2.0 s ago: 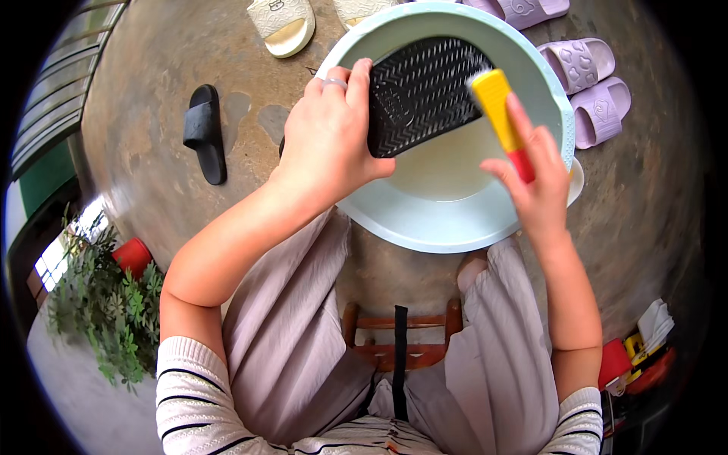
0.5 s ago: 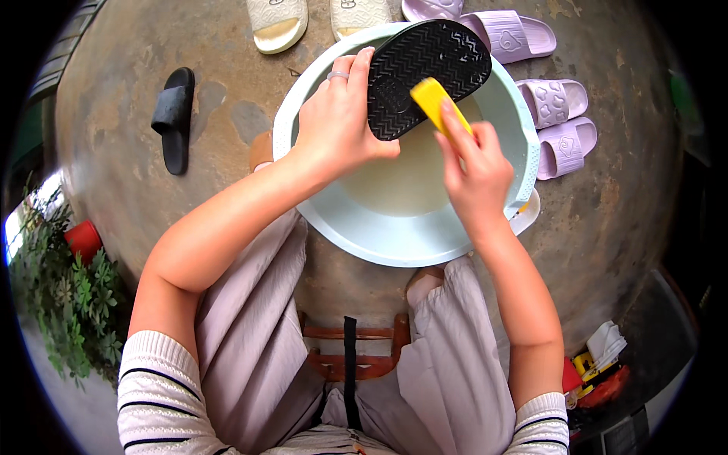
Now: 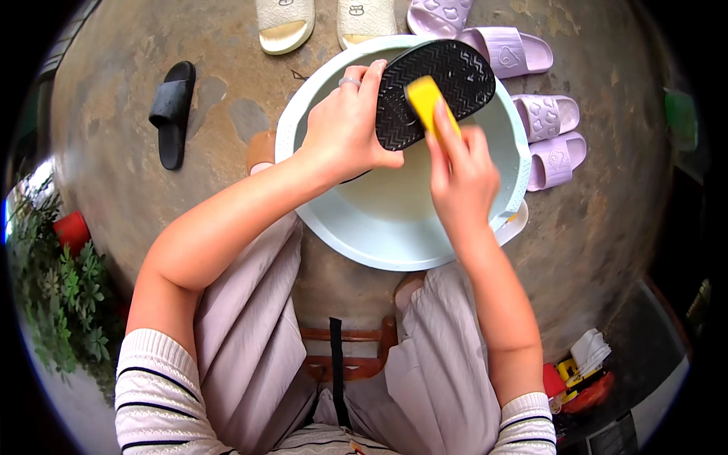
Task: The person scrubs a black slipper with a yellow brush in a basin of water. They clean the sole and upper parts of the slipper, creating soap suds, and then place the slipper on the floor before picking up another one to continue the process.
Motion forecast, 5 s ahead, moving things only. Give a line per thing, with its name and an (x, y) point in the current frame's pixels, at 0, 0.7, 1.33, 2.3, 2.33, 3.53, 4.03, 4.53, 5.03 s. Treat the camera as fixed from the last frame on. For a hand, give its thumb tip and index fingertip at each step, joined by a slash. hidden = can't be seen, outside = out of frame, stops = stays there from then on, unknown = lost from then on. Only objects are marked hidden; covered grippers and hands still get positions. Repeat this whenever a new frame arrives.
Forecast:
black slipper: (407, 108) (393, 125) (390, 120) (408, 143) (408, 138) (410, 113) (422, 109) stops
yellow scrub brush with red handle: (435, 115) (489, 125) (456, 121) (416, 155) (424, 146) (434, 161) (429, 105) (459, 143) (432, 179)
left hand: (393, 151)/(377, 61) (370, 174)/(362, 82) (377, 161)/(374, 89) (387, 186)/(385, 112) (386, 183)/(383, 108) (380, 166)/(369, 81) (387, 170)/(374, 83) (383, 169)/(372, 82) (390, 171)/(378, 82)
right hand: (429, 141)/(434, 103) (479, 144)/(496, 109) (443, 151)/(467, 118) (415, 183)/(417, 150) (415, 186)/(417, 152) (426, 181)/(429, 150) (437, 141)/(435, 106) (450, 169)/(453, 137) (428, 200)/(428, 167)

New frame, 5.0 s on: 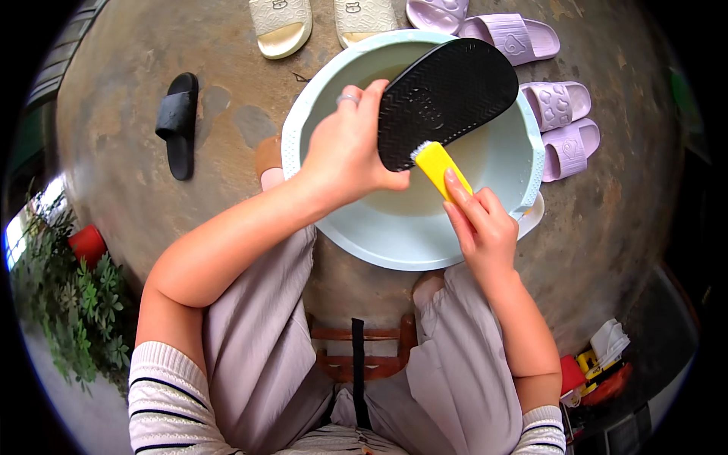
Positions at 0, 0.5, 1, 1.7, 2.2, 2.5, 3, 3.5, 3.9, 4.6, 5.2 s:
black slipper: (427, 108) (442, 117) (427, 118) (439, 109) (426, 100) (431, 96) (432, 100) (436, 100) (429, 118) (468, 165) (442, 161)
yellow scrub brush with red handle: (445, 176) (474, 118) (473, 115) (405, 158) (460, 140) (443, 134) (493, 90) (514, 79) (554, 115) (585, 147) (525, 138)
left hand: (402, 171)/(383, 80) (416, 191)/(389, 88) (390, 211)/(368, 128) (375, 191)/(370, 117) (363, 174)/(366, 79) (361, 157)/(370, 65) (372, 170)/(384, 65) (377, 173)/(380, 70) (353, 197)/(354, 89) (407, 193)/(406, 132) (391, 197)/(432, 144)
right hand: (442, 198)/(441, 165) (444, 149)/(484, 98) (442, 159)/(482, 104) (423, 196)/(413, 165) (457, 172)/(465, 139) (440, 160)/(444, 129) (485, 117)/(496, 90) (495, 99)/(507, 74) (542, 135)/(567, 110) (568, 176)/(578, 144) (514, 156)/(531, 136)

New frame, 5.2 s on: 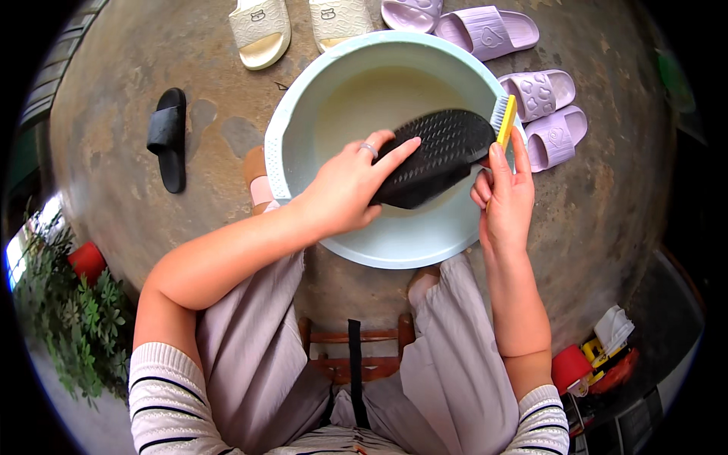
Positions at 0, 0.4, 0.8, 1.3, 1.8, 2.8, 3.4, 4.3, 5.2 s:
black slipper: (421, 159) (394, 152) (386, 145) (389, 154) (388, 155) (385, 156) (388, 156) (384, 182) (367, 157)
yellow scrub brush with red handle: (503, 129) (452, 143) (449, 137) (435, 151) (446, 159) (411, 157) (439, 163) (430, 163) (398, 148)
left hand: (373, 198)/(410, 143) (379, 189)/(388, 118) (378, 171)/(386, 109) (408, 179)/(387, 125) (383, 156)/(392, 129) (381, 159)/(386, 132) (405, 170)/(397, 148) (361, 211)/(387, 132) (342, 156)/(352, 137)
right hand: (492, 148)/(510, 127) (442, 174)/(460, 132) (438, 169)/(453, 127) (436, 169)/(440, 142) (432, 174)/(437, 149) (412, 174)/(416, 151) (443, 185)/(448, 155) (398, 190)/(432, 157) (402, 180)/(413, 139)

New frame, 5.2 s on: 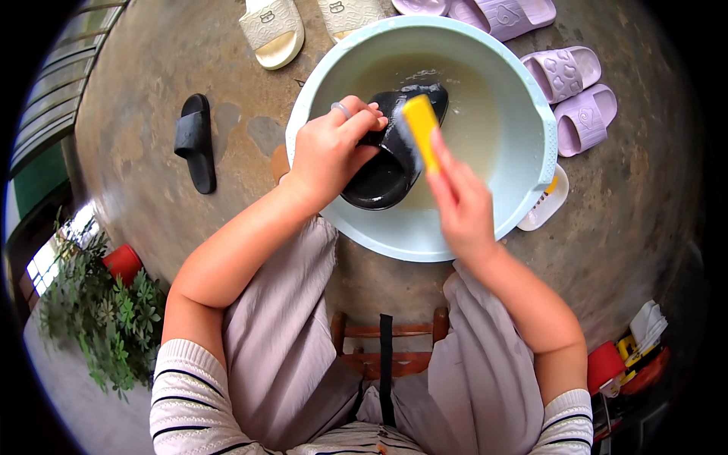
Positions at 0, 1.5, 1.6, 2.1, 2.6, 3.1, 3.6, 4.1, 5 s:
black slipper: (392, 148) (391, 214) (388, 213) (394, 223) (398, 225) (409, 224) (417, 225) (408, 218) (398, 148)
yellow scrub brush with red handle: (423, 136) (419, 196) (417, 211) (416, 196) (431, 190) (453, 184) (455, 197) (465, 165) (453, 98)
left hand: (367, 148)/(374, 128) (401, 272)/(410, 260) (401, 269)/(410, 258) (365, 229)/(377, 207) (363, 223)/(372, 214) (391, 223)/(387, 229) (396, 220)/(388, 226) (345, 225)/(365, 204) (362, 173)/(377, 157)
right hand: (430, 170)/(437, 126) (443, 219)/(431, 182) (441, 233)/(427, 196) (430, 222)/(422, 188) (439, 231)/(435, 193) (458, 223)/(453, 190) (458, 242)/(457, 204) (470, 198)/(474, 164) (461, 137)/(462, 103)

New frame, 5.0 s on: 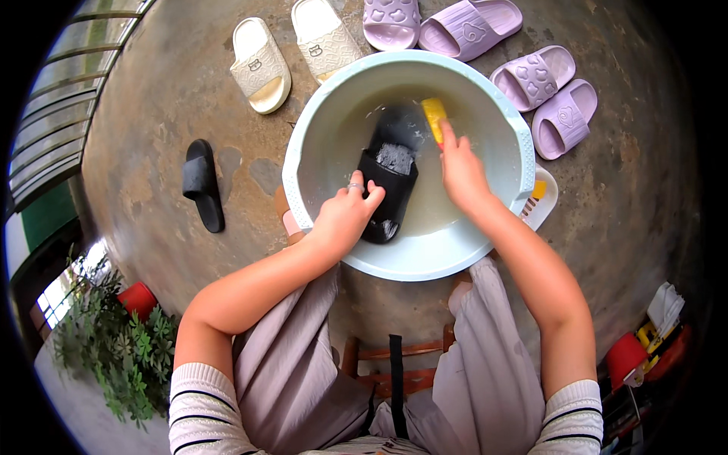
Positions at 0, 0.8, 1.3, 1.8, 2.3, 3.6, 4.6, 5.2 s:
black slipper: (389, 176) (389, 208) (381, 192) (391, 199) (373, 184) (218, 120) (232, 117) (232, 117)
black slipper: (202, 184) (202, 184) (202, 184) (202, 184) (202, 184) (202, 184) (211, 177) (387, 181)
yellow scrub brush with red handle: (436, 122) (460, 124) (445, 141) (457, 151) (477, 143) (445, 179) (449, 184) (536, 169)
left hand: (358, 203)/(370, 187) (351, 228)/(367, 151) (347, 219)/(351, 141) (356, 230)/(358, 141) (358, 227)/(353, 169) (223, 146)/(189, 122) (227, 180)/(193, 175) (380, 222)/(389, 139)
right hand: (448, 157)/(445, 124) (477, 156)/(468, 123) (466, 176)/(465, 140) (465, 190)/(464, 154) (482, 178)/(478, 143) (445, 213)/(458, 168) (455, 206)/(448, 203) (526, 181)/(518, 158)

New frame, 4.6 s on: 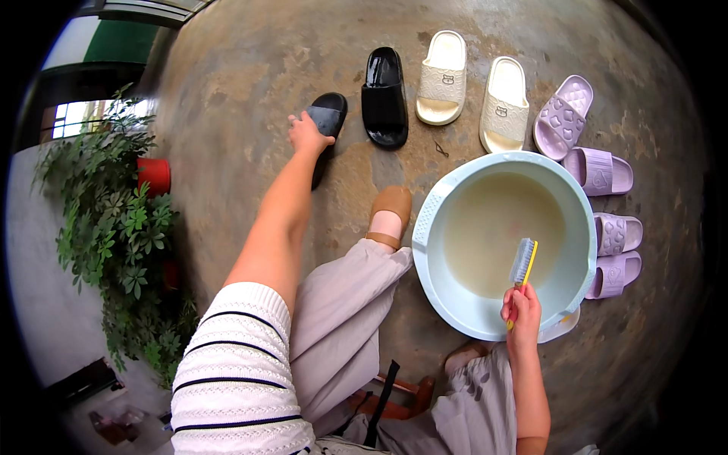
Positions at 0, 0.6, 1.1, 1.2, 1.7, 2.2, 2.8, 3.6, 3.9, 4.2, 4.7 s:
black slipper: (324, 127) (521, 253) (505, 231) (501, 229) (503, 229) (504, 223) (493, 223) (492, 226) (498, 227) (501, 227) (495, 224)
yellow scrub brush with red handle: (522, 273) (584, 299) (528, 262) (525, 255) (533, 240) (533, 213) (516, 245) (512, 249) (522, 233) (539, 218) (526, 235)
left hand: (334, 141)/(305, 112) (488, 275)/(544, 230) (498, 252)/(529, 219) (497, 248)/(526, 212) (496, 249)/(525, 207) (494, 245)/(509, 197) stops
right hand: (517, 291)/(512, 286) (575, 303)/(577, 285) (518, 283)/(543, 260) (513, 279)/(537, 254) (513, 266)/(536, 240) (522, 234)/(535, 213) (511, 260)/(522, 240) (508, 262)/(518, 244) (516, 246)/(527, 228) (527, 237)/(540, 220) (522, 250)/(533, 234)

